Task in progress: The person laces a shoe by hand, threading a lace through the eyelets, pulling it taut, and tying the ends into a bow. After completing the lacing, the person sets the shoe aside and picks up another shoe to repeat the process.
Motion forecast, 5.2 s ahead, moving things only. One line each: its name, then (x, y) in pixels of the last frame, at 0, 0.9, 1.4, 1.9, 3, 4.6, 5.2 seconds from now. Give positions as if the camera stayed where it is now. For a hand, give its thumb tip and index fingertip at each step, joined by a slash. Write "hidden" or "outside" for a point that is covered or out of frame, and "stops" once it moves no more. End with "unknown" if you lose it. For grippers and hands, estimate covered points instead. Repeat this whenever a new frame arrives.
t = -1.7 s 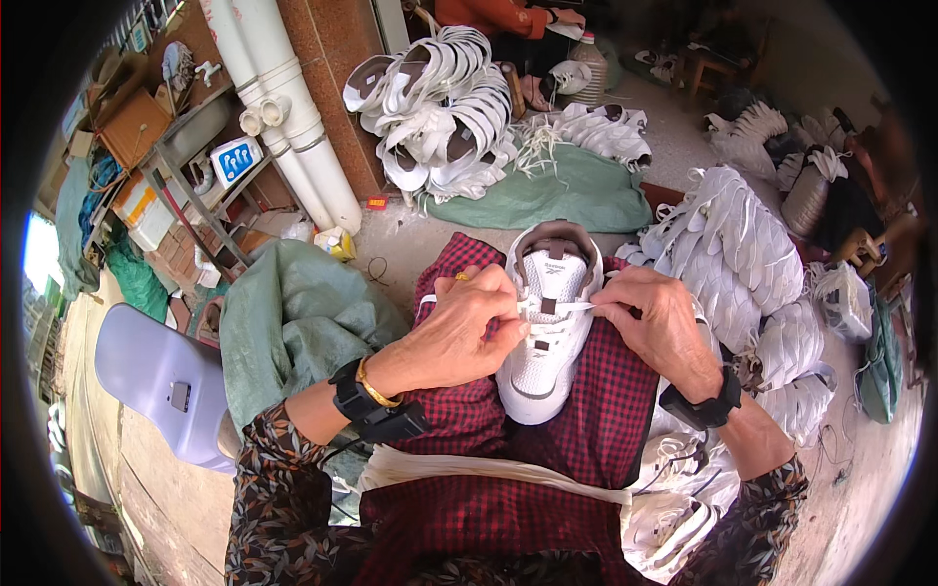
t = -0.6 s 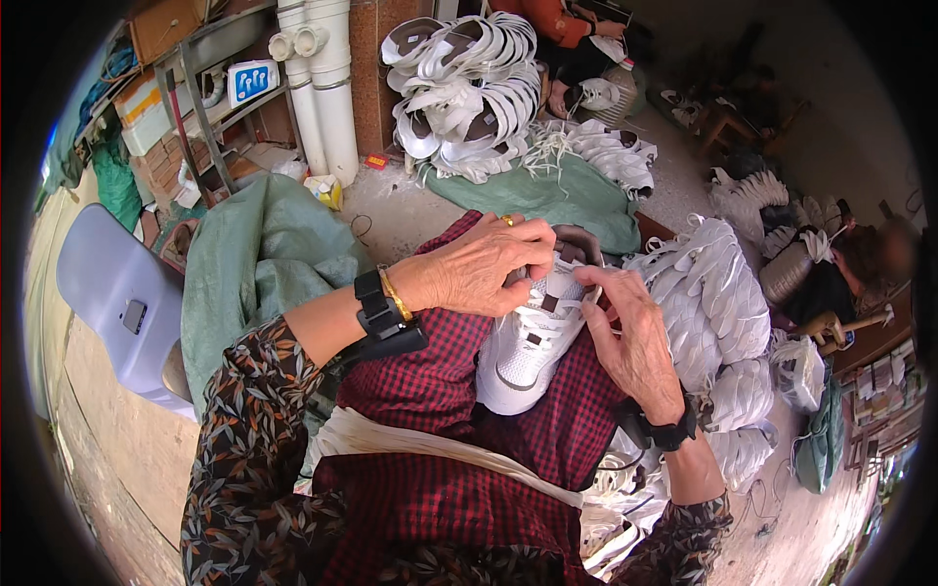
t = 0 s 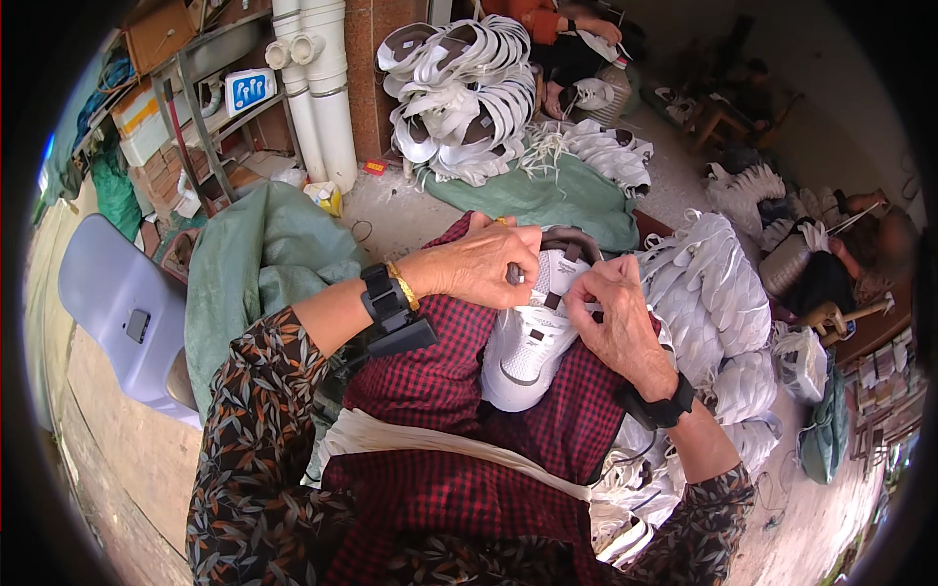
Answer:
white sneaker upper: (536, 322) (539, 318) (541, 320) (524, 308) (542, 319) (560, 290) (563, 281)
white shoelace: (548, 303) (557, 300) (555, 305) (535, 292) (556, 305) (568, 320) (571, 317)
left hand: (520, 292)/(512, 291) (528, 292)/(527, 286) (510, 281)/(502, 275) (493, 269)/(485, 262) (543, 323)/(544, 251) (543, 335)/(549, 272) (533, 340)/(550, 279)
right hand: (574, 304)/(579, 299) (605, 314)/(618, 312) (600, 313)/(615, 310) outside (587, 318)/(611, 308) (677, 353)/(672, 365) (644, 272)/(635, 276)

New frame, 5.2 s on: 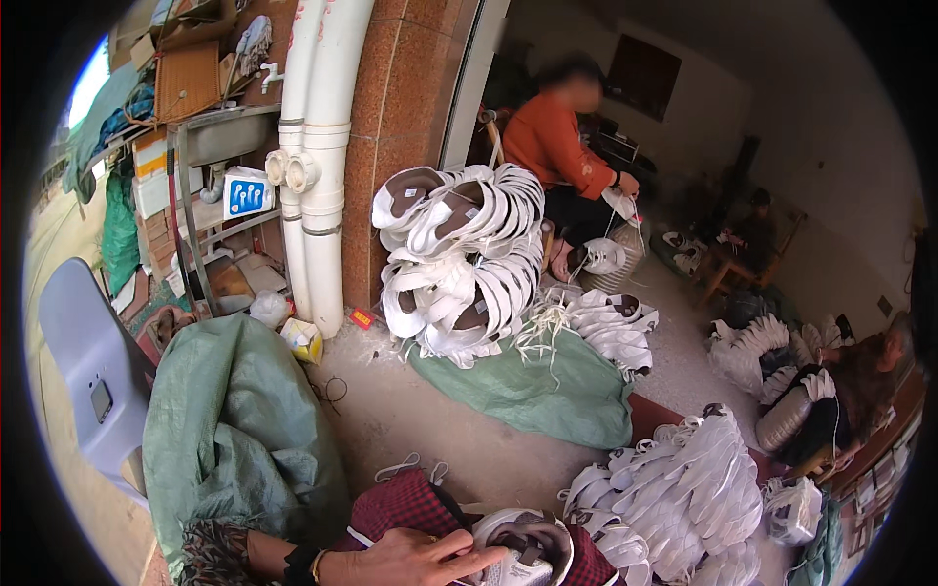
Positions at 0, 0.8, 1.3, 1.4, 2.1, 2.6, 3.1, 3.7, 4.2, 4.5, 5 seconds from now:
white shoelace: outside outside outside outside (598, 582) outside outside outside outside stops
right hand: (625, 507)/(615, 505) (616, 526)/(606, 507) (581, 545)/(575, 517) (575, 546)/(570, 516) (545, 559)/(548, 516) (541, 574)/(548, 525) outside/(558, 542) outside/(538, 555) outside/(533, 564) outside/(537, 575) outside/(533, 585)

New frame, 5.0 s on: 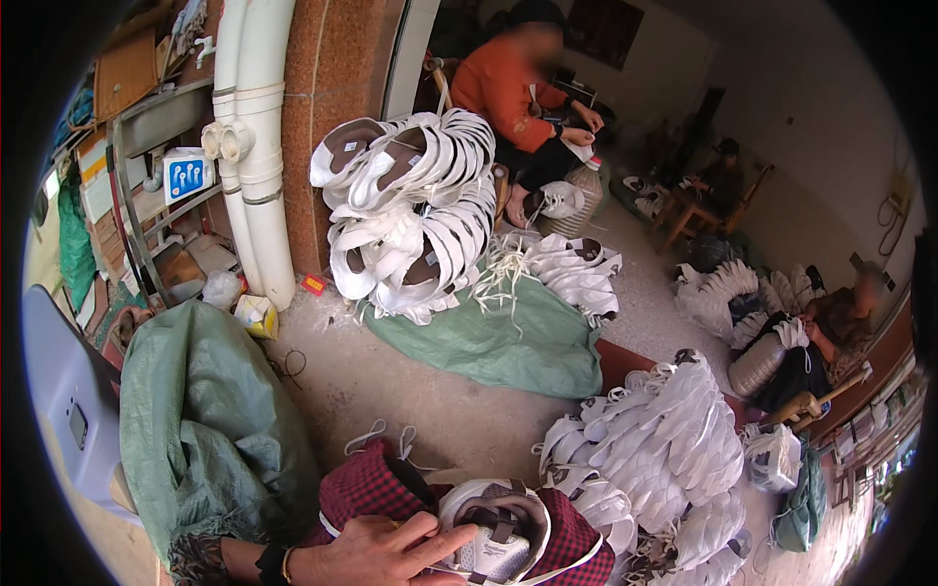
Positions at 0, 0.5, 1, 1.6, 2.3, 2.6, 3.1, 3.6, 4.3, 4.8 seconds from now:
white sneaker upper: (495, 536) (495, 537) (494, 547) (478, 563) (486, 564) (483, 559) (476, 564) (469, 566) (477, 560) (473, 558)
white shoelace: (510, 582) (507, 582) (499, 582) (489, 579) (491, 573) (488, 569) (488, 569) (483, 562) (490, 546) (484, 546)
left hand: (454, 584)/(482, 530) (455, 584)/(483, 528) (465, 585)/(483, 530) (456, 577)/(480, 528) (437, 565)/(464, 532) (449, 564)/(468, 526) (452, 564)/(475, 523) (452, 557)/(474, 517) (444, 537)/(463, 506) (421, 524)/(428, 507)
right hand: outside/(518, 559) outside/(526, 577) outside outside outside outside outside outside (553, 561)/(561, 544) (524, 569)/(541, 568)

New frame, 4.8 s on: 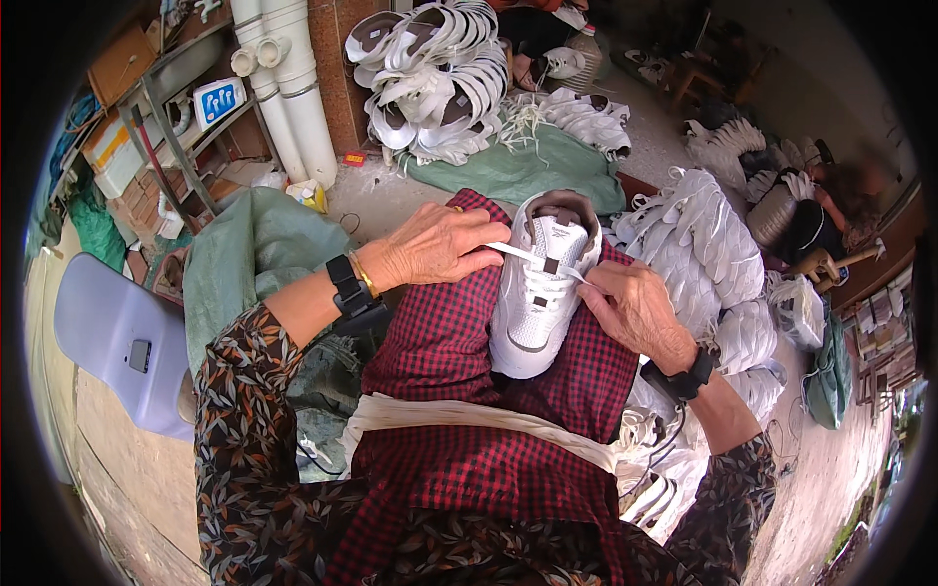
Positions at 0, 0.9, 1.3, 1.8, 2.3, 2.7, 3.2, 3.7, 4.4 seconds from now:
left hand: (493, 259)/(498, 238) (472, 239)/(486, 225) (331, 213)/(347, 202) (219, 191)/(225, 172) (343, 173)/(363, 149) (499, 222)/(515, 215) (505, 237)/(511, 229) (508, 251)/(517, 247) (509, 253)/(521, 249)
right hand: (588, 291)/(601, 293) (664, 311)/(670, 316) (749, 302)/(749, 302) (816, 247)/(812, 236) (667, 260)/(663, 251) (587, 275)/(592, 274) (581, 277)/(586, 269) (598, 281)/(593, 264) (552, 257)/(540, 233)

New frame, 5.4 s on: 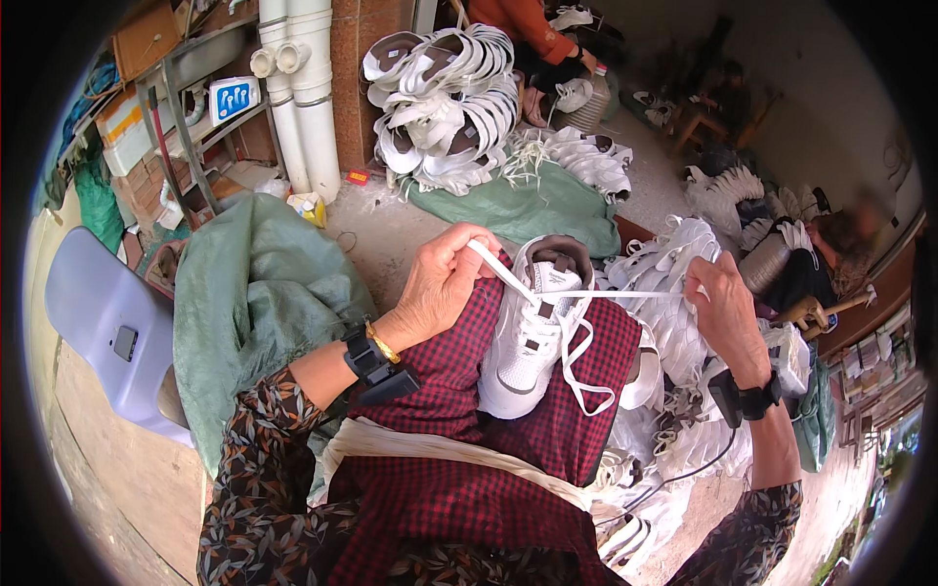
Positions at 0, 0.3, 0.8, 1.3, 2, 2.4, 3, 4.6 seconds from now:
white shoelace: (557, 303) (558, 306) (560, 312) (556, 326) (547, 307) (546, 299) (548, 303) (549, 307)
left hand: (478, 238)/(491, 245) (494, 279)/(504, 271) (541, 286)/(552, 279) (558, 305)/(556, 302) (436, 230)/(431, 225) (451, 253)/(447, 245) (511, 267)/(492, 265) (511, 295)/(501, 286)
right hand: (702, 293)/(701, 289) (726, 328)/(724, 321) (581, 331)/(569, 289) (575, 326)/(579, 304) (583, 308)/(572, 303) (573, 312)/(567, 308) (593, 300)/(603, 311) (600, 319)/(607, 323)

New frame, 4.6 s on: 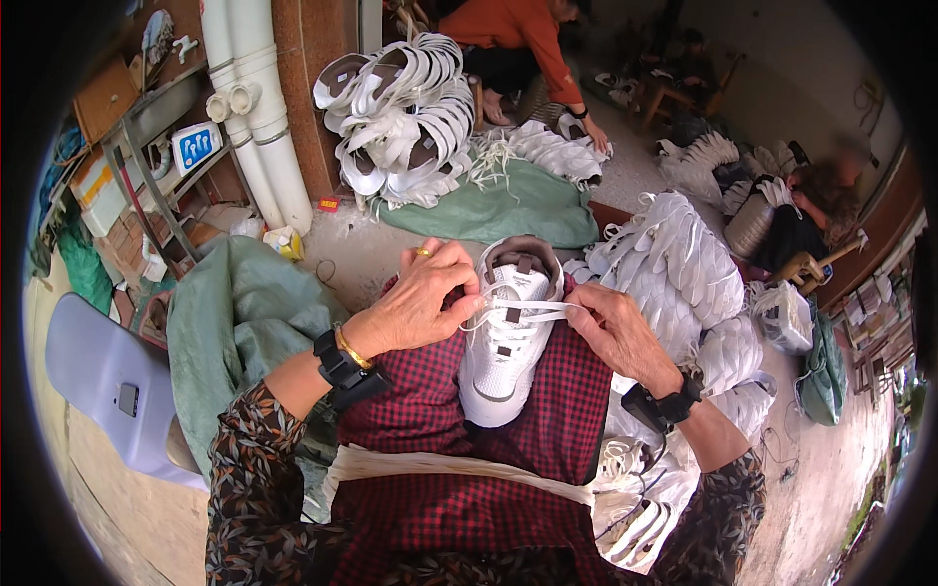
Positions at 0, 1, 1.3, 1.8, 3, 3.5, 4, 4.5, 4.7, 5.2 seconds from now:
white shoelace: (516, 311) (514, 312) (511, 310) (492, 304) (523, 320) (519, 305) (504, 302) (507, 309) (502, 312) (516, 315)
left hand: (476, 304)/(465, 296) (439, 275)/(448, 262) (415, 256)/(434, 237) (330, 254)/(336, 242) (519, 297)/(530, 293) (471, 249)/(478, 251) (413, 259)/(419, 257) (474, 285)/(481, 274) (481, 287)/(485, 278) (493, 293)/(494, 278)
right hand: (570, 314)/(580, 316) (586, 305)/(579, 307) (579, 314)/(581, 300) (660, 320)/(658, 314) (554, 305)/(560, 303) (560, 288)/(552, 301) (565, 321)/(560, 314) (603, 299)/(590, 278) (556, 288)/(536, 262) (551, 244)/(543, 212)

